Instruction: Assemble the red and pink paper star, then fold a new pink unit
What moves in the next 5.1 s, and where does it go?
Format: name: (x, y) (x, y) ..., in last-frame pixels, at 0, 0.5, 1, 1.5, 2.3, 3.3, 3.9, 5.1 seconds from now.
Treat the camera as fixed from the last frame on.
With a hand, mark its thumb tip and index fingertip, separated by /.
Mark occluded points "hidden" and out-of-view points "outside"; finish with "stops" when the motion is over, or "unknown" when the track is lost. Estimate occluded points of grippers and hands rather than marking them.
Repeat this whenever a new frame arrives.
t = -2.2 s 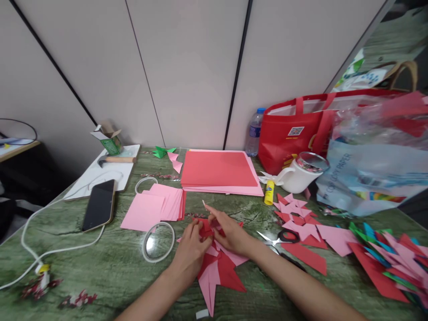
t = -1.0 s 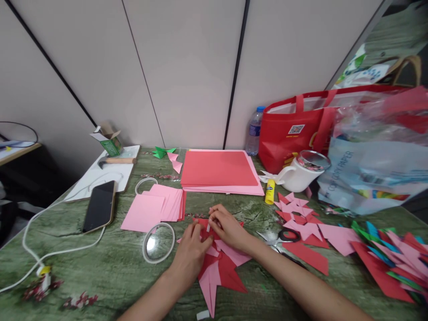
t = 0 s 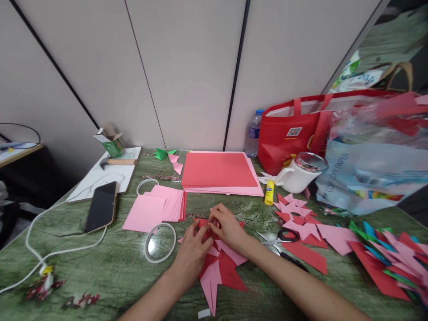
right hand: (212, 224)/(209, 224) (210, 227)/(209, 230) (210, 226)/(208, 228) (213, 227)/(209, 230) (210, 226)/(209, 226) (210, 228)/(209, 230) (211, 229)/(210, 231) (218, 209)/(216, 213)

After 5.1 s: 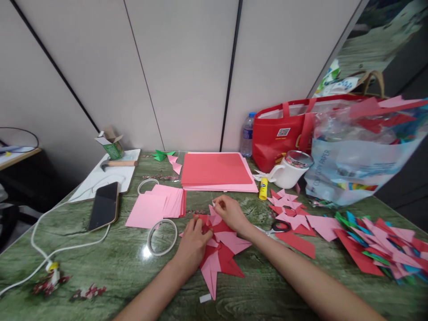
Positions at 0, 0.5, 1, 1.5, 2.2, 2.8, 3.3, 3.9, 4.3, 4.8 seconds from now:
right hand: (216, 204)/(215, 208) (230, 218)/(222, 225) (220, 229)/(207, 222) (222, 229)/(206, 220) (225, 229)/(208, 223) (220, 228)/(205, 225) (224, 229)/(206, 224) (219, 229)/(205, 224) (222, 226)/(210, 224) outside/(274, 315)

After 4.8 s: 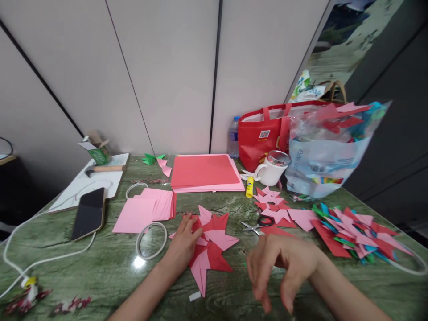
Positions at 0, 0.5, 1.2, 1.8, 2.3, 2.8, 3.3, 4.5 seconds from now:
left hand: (192, 236)/(202, 233) (190, 235)/(202, 232) (199, 227)/(204, 230) (199, 219)/(208, 210) (202, 219)/(209, 213) (201, 220)/(209, 216) stops
right hand: (287, 318)/(254, 302) (221, 222)/(219, 208) (219, 222)/(217, 216) (219, 222)/(218, 217) (219, 222)/(208, 213) stops

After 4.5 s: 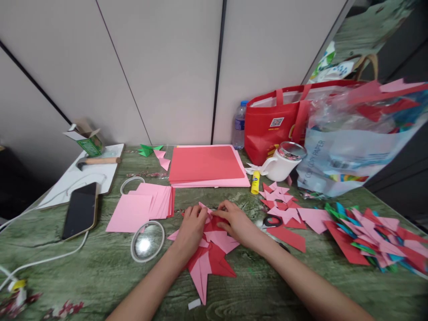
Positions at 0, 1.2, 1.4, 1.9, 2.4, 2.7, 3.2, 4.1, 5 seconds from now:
left hand: (203, 218)/(208, 217) (211, 223)/(212, 217) (211, 223)/(213, 216) (210, 223)/(214, 215) (212, 224)/(213, 211) (210, 224)/(210, 219) (205, 219)/(211, 219) (207, 221)/(211, 217) (194, 221)/(204, 208)
right hand: (219, 223)/(210, 215) (217, 225)/(213, 216) (217, 224)/(212, 219) (217, 224)/(213, 221) (217, 225)/(211, 222) (217, 226)/(212, 224) (218, 228)/(213, 226) (217, 228)/(213, 224) (208, 224)/(201, 223)

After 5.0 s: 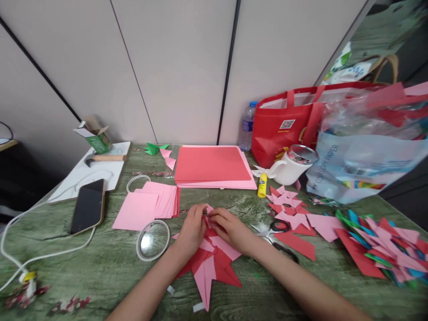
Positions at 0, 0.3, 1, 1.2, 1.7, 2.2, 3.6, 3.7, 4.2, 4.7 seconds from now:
left hand: (199, 221)/(210, 208) (200, 219)/(204, 216) (192, 221)/(203, 221) (194, 222)/(202, 226) (194, 224)/(203, 226) (196, 223)/(205, 223) (198, 220)/(203, 220) (200, 220)/(203, 223) stops
right hand: (214, 225)/(207, 224) (214, 225)/(206, 219) (214, 225)/(204, 217) (214, 225)/(206, 218) (211, 217)/(209, 210) (209, 215)/(212, 220) (212, 215)/(211, 203) (213, 215)/(208, 211) (212, 216)/(210, 215) (212, 216)/(209, 215)

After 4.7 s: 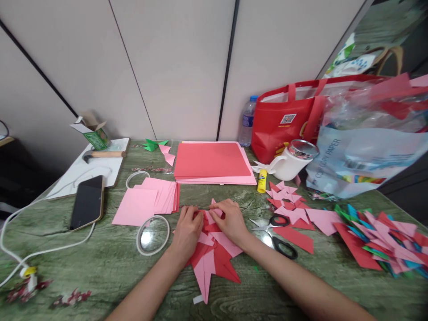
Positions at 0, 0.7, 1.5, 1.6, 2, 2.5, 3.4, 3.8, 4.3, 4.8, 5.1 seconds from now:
left hand: (202, 217)/(205, 219) (203, 218)/(205, 221) (205, 217)/(204, 225) (205, 217)/(204, 224) (203, 217)/(204, 222) (212, 223)/(214, 212) (213, 226)/(213, 212) (213, 226)/(213, 213) (214, 227)/(213, 214) stops
right hand: (211, 211)/(209, 211) (211, 212)/(209, 212) (210, 212)/(210, 214) (212, 212)/(211, 211) (214, 207)/(215, 206) (229, 225)/(227, 218) (227, 222)/(220, 213) (227, 222)/(216, 212) (226, 218)/(215, 213) (225, 216)/(215, 216) (224, 216)/(215, 217)

